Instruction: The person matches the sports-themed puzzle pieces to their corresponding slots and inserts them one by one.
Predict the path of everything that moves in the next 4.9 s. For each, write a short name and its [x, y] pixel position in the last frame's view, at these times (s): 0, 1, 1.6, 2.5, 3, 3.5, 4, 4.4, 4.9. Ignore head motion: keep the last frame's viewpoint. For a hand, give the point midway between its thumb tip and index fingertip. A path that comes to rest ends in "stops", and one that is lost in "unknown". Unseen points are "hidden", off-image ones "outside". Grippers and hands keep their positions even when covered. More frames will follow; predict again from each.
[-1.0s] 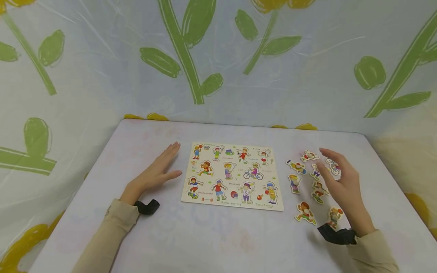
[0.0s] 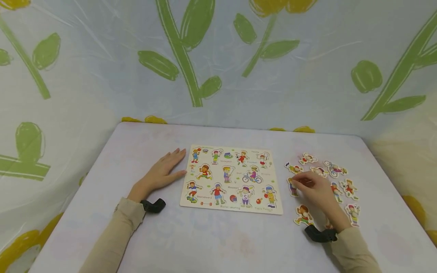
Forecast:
golfer puzzle piece: [294, 188] [294, 184] [285, 170] [249, 154] [233, 161] [226, 171] [227, 173] stops
right hand: [300, 180] [300, 183] [292, 171] [255, 153] [239, 161] [232, 171] [232, 173] [233, 177] [237, 167]

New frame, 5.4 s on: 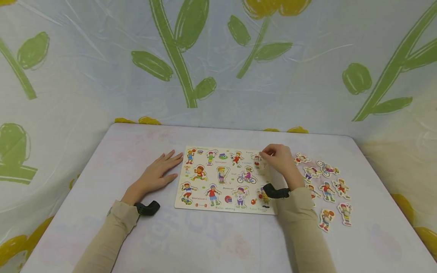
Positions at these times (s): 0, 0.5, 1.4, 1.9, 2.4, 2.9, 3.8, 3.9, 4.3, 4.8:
table tennis player puzzle piece: [290, 170] [290, 170] [288, 169] [285, 167] [280, 163] [274, 160] [262, 158] [261, 158] [260, 160] [263, 177]
right hand: [268, 155] [294, 162] [295, 169] [292, 166] [286, 162] [282, 158] [271, 156] [269, 156] [267, 160] [269, 177]

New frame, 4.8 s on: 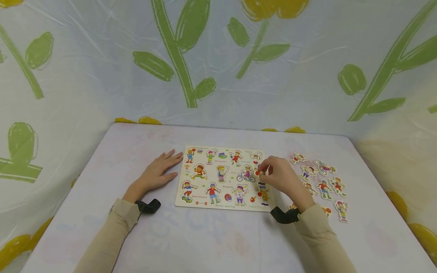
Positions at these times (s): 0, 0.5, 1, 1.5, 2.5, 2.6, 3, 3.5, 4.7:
table tennis player puzzle piece: [262, 175] [263, 194] stops
baseball player puzzle piece: hidden hidden hidden hidden [307, 173] [307, 173] [307, 173] [306, 174] [284, 170]
right hand: [267, 175] [271, 192] [271, 196] [269, 192] [314, 166] [314, 168] [314, 171] [315, 171] [290, 168]

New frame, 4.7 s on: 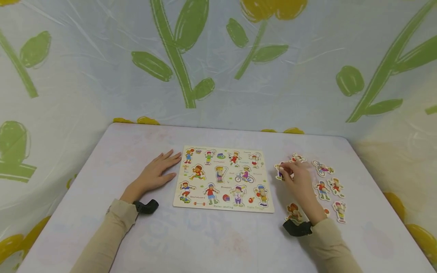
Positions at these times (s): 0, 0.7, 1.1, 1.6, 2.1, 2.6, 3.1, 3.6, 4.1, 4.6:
baseball player puzzle piece: [282, 171] [257, 181] [248, 186] [242, 193] [238, 195] stops
right hand: [288, 169] [263, 178] [254, 184] [248, 189] [242, 194] [243, 195] [253, 193] [281, 198] [298, 213] [300, 214]

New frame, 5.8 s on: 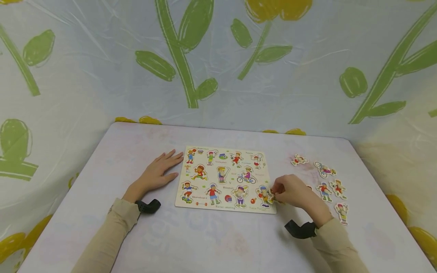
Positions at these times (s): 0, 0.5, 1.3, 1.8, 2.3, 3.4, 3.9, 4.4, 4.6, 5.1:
runner puzzle piece: [276, 196] [267, 190] [245, 184] [231, 181] [214, 174] [200, 173] stops
right hand: [281, 196] [273, 189] [252, 182] [237, 177] [222, 172] [204, 173] [205, 171] [205, 172] [206, 171] [223, 163]

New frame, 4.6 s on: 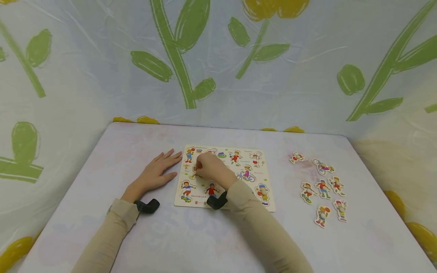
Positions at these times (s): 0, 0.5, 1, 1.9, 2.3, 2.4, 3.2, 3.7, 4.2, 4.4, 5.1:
tennis player puzzle piece: [296, 157] [296, 157] [296, 157] [296, 158] [296, 159] [296, 159] [295, 158] [289, 155] [284, 152] [280, 150] [262, 155]
right hand: [205, 171] [222, 162] [248, 152] [299, 151] [304, 156] [304, 157] [303, 158] [296, 154] [291, 151] [287, 149] [269, 153]

